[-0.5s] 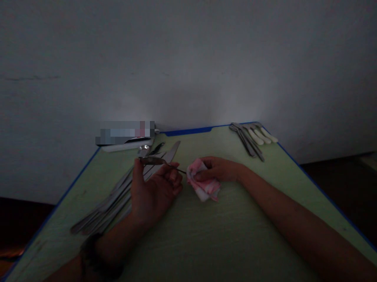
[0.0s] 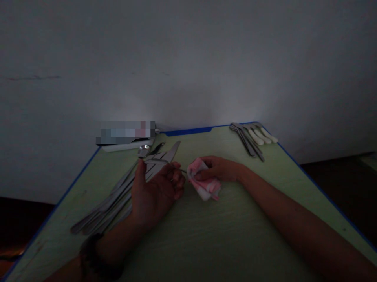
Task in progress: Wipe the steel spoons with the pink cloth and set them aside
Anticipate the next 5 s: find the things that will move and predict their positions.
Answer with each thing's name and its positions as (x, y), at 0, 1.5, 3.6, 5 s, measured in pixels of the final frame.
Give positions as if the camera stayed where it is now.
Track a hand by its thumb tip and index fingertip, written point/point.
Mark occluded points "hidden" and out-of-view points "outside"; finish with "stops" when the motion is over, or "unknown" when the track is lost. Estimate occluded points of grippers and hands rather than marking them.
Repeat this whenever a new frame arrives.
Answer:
steel spoon: (174, 167) (175, 167) (177, 172) (186, 171)
left hand: (144, 161)/(175, 166) (146, 160)/(173, 162) (144, 163)/(155, 159) (161, 159)/(167, 155)
right hand: (196, 180)/(191, 175) (194, 177)/(194, 177) (192, 172)/(195, 177) (196, 177)/(204, 183)

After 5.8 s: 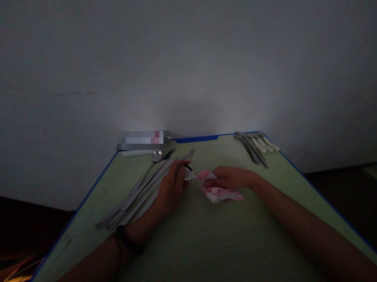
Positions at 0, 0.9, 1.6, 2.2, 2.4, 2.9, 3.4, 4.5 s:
pink and white cloth: (217, 189) (211, 185) (225, 186) (221, 193) (222, 193) (208, 186) stops
steel spoon: (199, 179) (199, 168) (240, 149) (238, 149) (238, 147) stops
left hand: (186, 170)/(190, 164) (178, 164)/(176, 158) (206, 192)/(216, 179) (210, 202)/(214, 194) (210, 202)/(214, 194) (209, 201)/(214, 195) (209, 201)/(215, 195) (149, 175)/(145, 177)
right hand: (205, 186)/(218, 191) (215, 166)/(204, 165) (244, 154)/(239, 148) (241, 155)/(236, 147) (241, 153)/(237, 148) (241, 152)/(236, 149) (236, 153)/(233, 153) (208, 178)/(205, 173)

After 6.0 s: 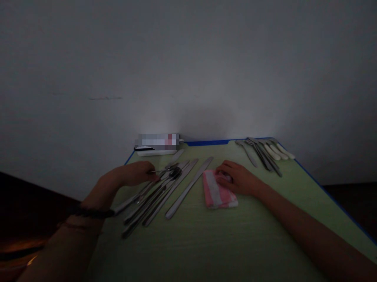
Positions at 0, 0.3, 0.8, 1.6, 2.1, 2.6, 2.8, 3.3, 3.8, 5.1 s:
pink and white cloth: (219, 190) (219, 190) (219, 190) (200, 191) (195, 199) (188, 186) (196, 182) (223, 157) (226, 154) hidden
steel spoon: (157, 179) (156, 179) (154, 180) (157, 183) (157, 185) (156, 184) (163, 172) (201, 171) (210, 167) (211, 170)
bunch of steel cutlery: (163, 193) (163, 193) (163, 193) (159, 195) (156, 195) (155, 192) (161, 190) (165, 184) stops
left hand: (160, 178)/(151, 182) (157, 179)/(151, 183) (157, 178)/(153, 175) (166, 185)/(158, 175) (169, 189)/(163, 174) (175, 181)/(163, 171) (177, 167)/(172, 169) (205, 171)/(205, 172) (207, 173)/(210, 175) (208, 175)/(212, 182)
right hand: (220, 181)/(216, 175) (219, 181)/(216, 175) (219, 181)/(216, 175) (201, 186)/(191, 171) (196, 196)/(181, 181) (195, 202)/(186, 182) (203, 207)/(194, 191) (235, 154)/(233, 155) (241, 152)/(237, 150) unknown

